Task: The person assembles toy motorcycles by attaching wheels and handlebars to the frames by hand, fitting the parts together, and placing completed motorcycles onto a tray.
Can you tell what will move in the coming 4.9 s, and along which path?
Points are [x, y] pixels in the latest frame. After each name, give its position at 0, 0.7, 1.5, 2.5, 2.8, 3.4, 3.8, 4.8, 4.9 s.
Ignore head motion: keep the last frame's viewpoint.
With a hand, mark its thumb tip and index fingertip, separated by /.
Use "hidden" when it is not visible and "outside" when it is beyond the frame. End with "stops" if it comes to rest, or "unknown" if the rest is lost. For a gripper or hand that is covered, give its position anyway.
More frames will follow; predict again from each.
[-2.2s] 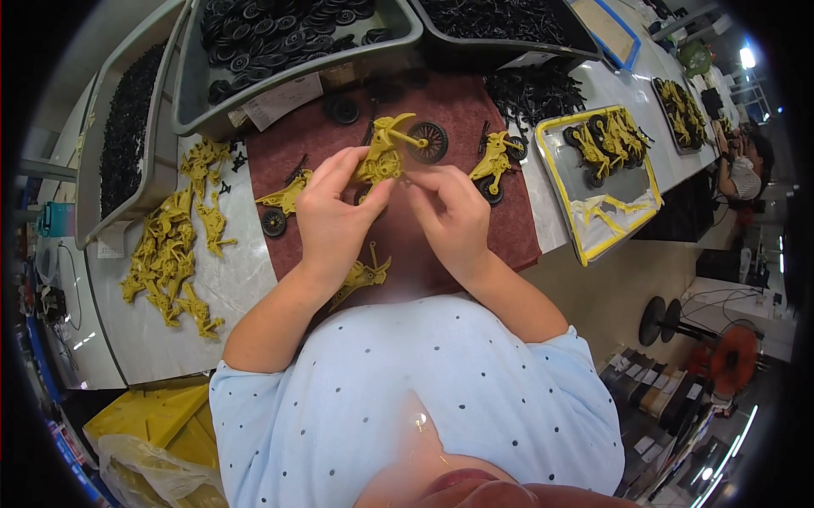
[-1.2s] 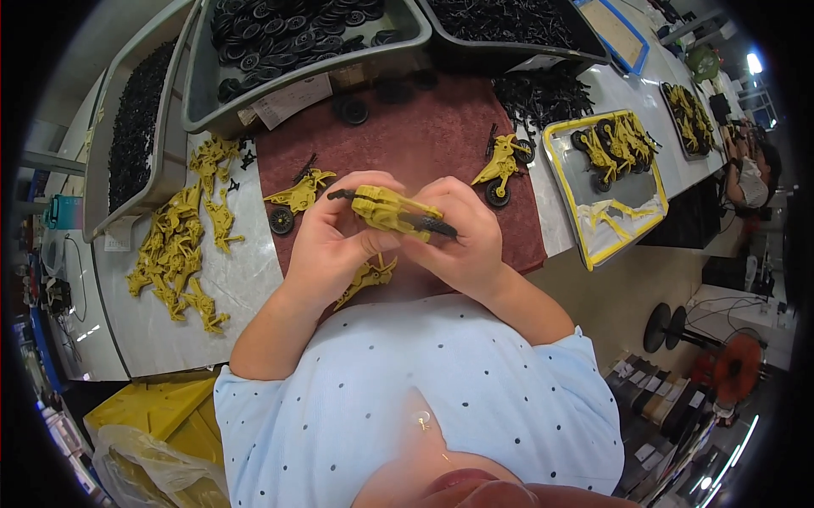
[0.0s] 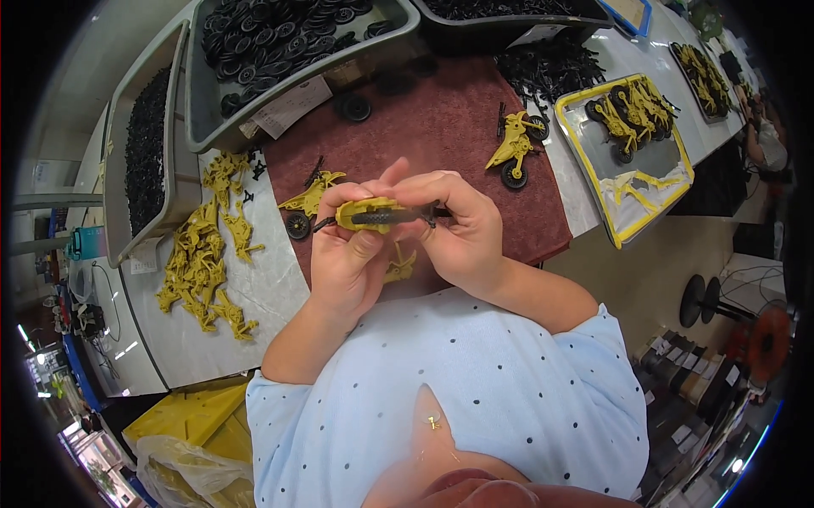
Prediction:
yellow toy motorcycle: [375, 215] [386, 202] [404, 209] [407, 242] [407, 231] [417, 223] [433, 159] [444, 160] [444, 160]
yellow motorcycle frame half: [399, 267] [399, 267] [399, 267] [399, 267] [399, 267] [399, 267] [399, 267] [313, 212] [305, 207]
left hand: [368, 244]/[364, 191] [392, 227]/[369, 183] [403, 227]/[388, 183] [395, 281]/[407, 227] [375, 229]/[413, 194] [426, 257]/[407, 181] [437, 182]/[421, 126] [327, 235]/[312, 200] [318, 221]/[305, 188]
right hand: [388, 230]/[400, 200] [406, 253]/[410, 200] [433, 238]/[448, 181] [414, 269]/[433, 248] [427, 286]/[450, 217] [444, 261]/[454, 247] [455, 212]/[474, 182] [343, 187]/[336, 174] [326, 181]/[327, 159]

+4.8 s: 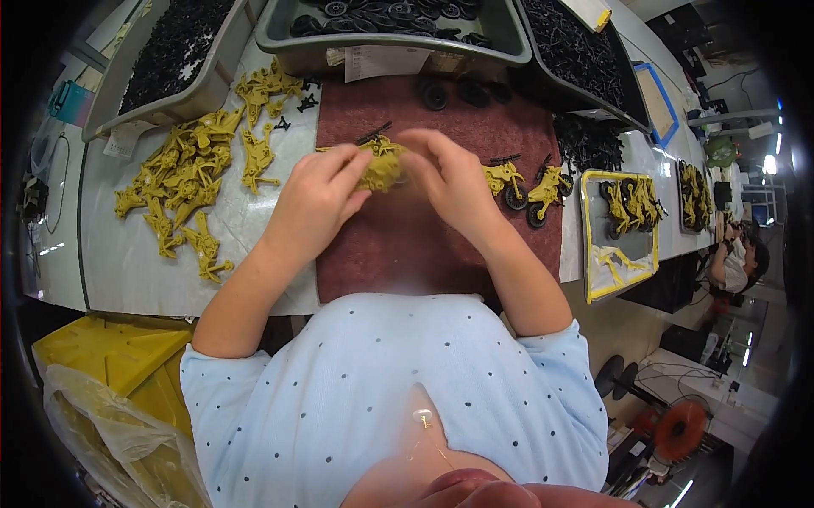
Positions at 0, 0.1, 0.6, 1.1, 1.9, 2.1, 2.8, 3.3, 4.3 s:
yellow motorcycle frame half: [379, 169] [371, 160] [362, 153] [365, 154] [366, 155] [368, 155] [370, 154] [375, 150] [377, 143]
left hand: [362, 198]/[371, 157] [356, 180]/[363, 142] [345, 172]/[354, 139] [350, 178]/[357, 145] [355, 175]/[359, 147] [355, 179]/[360, 149] [355, 175]/[363, 146] [355, 175]/[363, 145] [365, 164]/[362, 155]
right hand: [405, 160]/[400, 145] [392, 145]/[398, 126] [378, 146]/[390, 127] [375, 159]/[388, 132] [375, 157]/[404, 120] [391, 128]/[393, 115] [373, 158]/[403, 130] [368, 163]/[399, 133] [367, 169]/[398, 142]

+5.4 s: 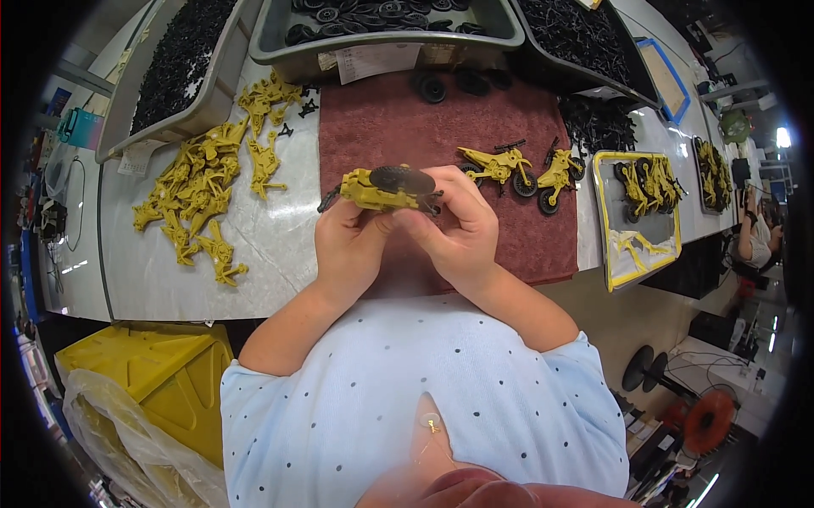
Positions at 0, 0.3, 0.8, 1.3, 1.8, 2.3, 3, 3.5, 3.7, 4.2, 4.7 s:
yellow toy motorcycle: [382, 190] [389, 203] [413, 194] [393, 229] [390, 230] [384, 239] [425, 216] [448, 213] [452, 211] [413, 178] [418, 167]
yellow toy motorcycle: [557, 175] [557, 175] [557, 175] [557, 175] [557, 175] [557, 175] [557, 175] [557, 175] [557, 175] [554, 174] [596, 166]
left hand: [395, 209]/[392, 191] [405, 228]/[405, 206] [420, 235]/[396, 182] [402, 274]/[407, 212] [396, 266]/[403, 211] [402, 265]/[381, 220] [443, 247]/[424, 195] [443, 175]/[450, 179] [451, 168]/[466, 179] [417, 177]/[424, 156] [454, 193]/[472, 146]
right hand: [394, 218]/[404, 186] [398, 236]/[417, 215] [416, 225]/[425, 183] [398, 247]/[409, 214] [393, 255]/[408, 222] [417, 234]/[414, 221] [420, 245]/[435, 209] [456, 234]/[452, 206] [465, 236]/[459, 209] [576, 191]/[564, 159] [596, 193]/[604, 160]

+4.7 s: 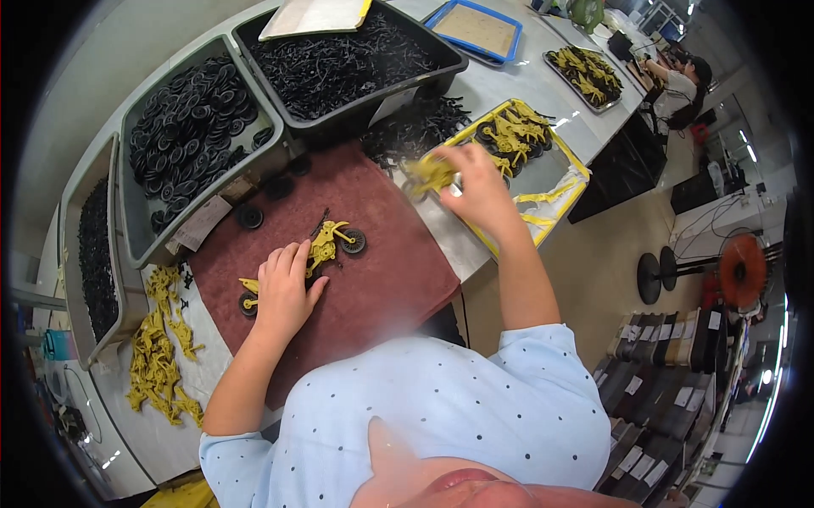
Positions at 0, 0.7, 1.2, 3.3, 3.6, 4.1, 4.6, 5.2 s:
yellow toy motorcycle: [270, 287] [270, 287] [270, 287] [270, 287] [270, 287] [270, 287] [280, 294] [325, 265]
yellow toy motorcycle: [430, 174] [476, 167] [469, 171] [484, 158] [484, 158] [482, 148] [492, 158] [492, 158]
right hand: [445, 198]/[430, 164] [478, 188]/[483, 152] [477, 189]/[478, 151] [519, 140]/[538, 140] [532, 136]/[549, 138] [479, 158]/[487, 135] [347, 241]/[319, 223] [325, 247]/[322, 227]

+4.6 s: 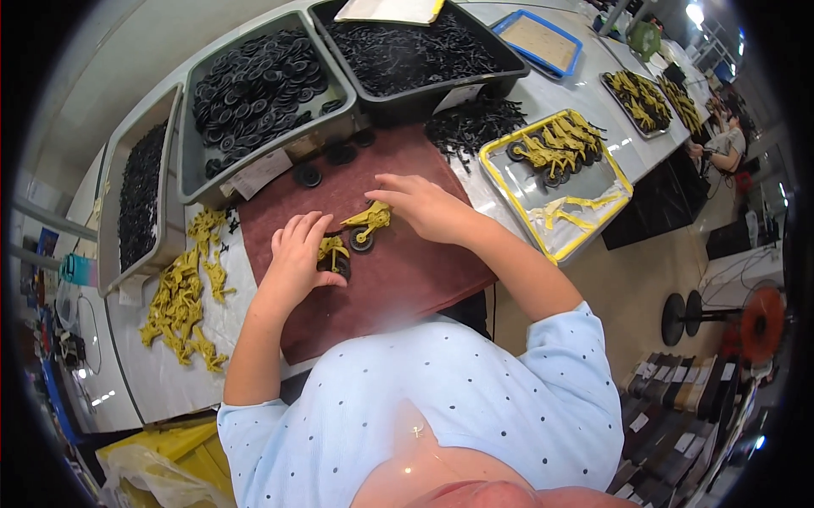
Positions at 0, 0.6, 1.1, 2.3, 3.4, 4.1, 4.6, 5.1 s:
yellow toy motorcycle: [373, 218] [382, 226] [417, 185] [522, 159] hidden hidden hidden hidden
yellow toy motorcycle: [324, 251] [373, 232] [419, 178] [524, 154] hidden hidden hidden hidden
yellow motorcycle frame half: [205, 349] [205, 349] [205, 349] [205, 349] [205, 349] [282, 293] [302, 295] [295, 299]
yellow motorcycle frame half: hidden hidden hidden hidden [203, 359] [279, 298] [300, 298] [296, 300]
left hand: [336, 275]/[329, 216] [362, 250]/[367, 215] [381, 252]/[359, 196] [349, 253]/[352, 240] [241, 311]/[223, 301] [268, 296]/[273, 293] [315, 301]/[290, 270] [306, 295]/[283, 274]
right hand: [398, 214]/[375, 191] [376, 217]/[375, 199] [428, 198]/[427, 172] [520, 179]/[527, 157] [489, 159]/[501, 123] [303, 322]/[280, 315] [312, 289]/[307, 284] [310, 285]/[307, 285]

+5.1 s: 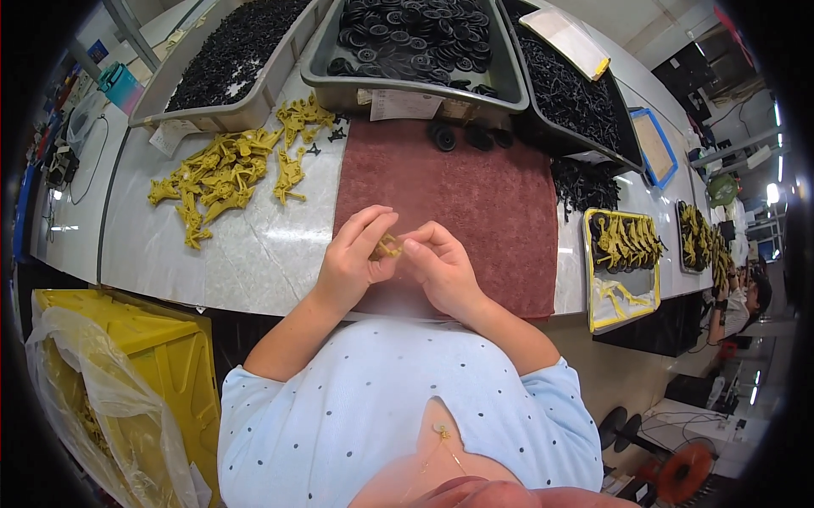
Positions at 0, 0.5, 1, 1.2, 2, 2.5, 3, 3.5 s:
yellow motorcycle frame half: [388, 246] [379, 241] [388, 210] [387, 193] [380, 193] stops
yellow motorcycle frame half: [383, 248] [374, 243] [303, 224] [371, 266] [389, 277] stops
yellow motorcycle frame half: hidden hidden hidden hidden hidden hidden [404, 209] [454, 252]
yellow motorcycle frame half: hidden hidden hidden hidden hidden hidden [403, 214] [448, 253]
left hand: [396, 247]/[393, 215] [394, 247]/[383, 213] [281, 203]/[282, 185] [377, 268]/[384, 232] [235, 218]/[219, 188] [234, 210]/[221, 187] [392, 240]/[391, 208] [446, 259]/[472, 226]
right hand: [412, 242]/[405, 239] [406, 243]/[395, 240] [431, 216]/[425, 214] [431, 199]/[424, 196] [417, 235]/[416, 218] [416, 239]/[413, 224] [440, 224]/[428, 222] [474, 261]/[465, 254]

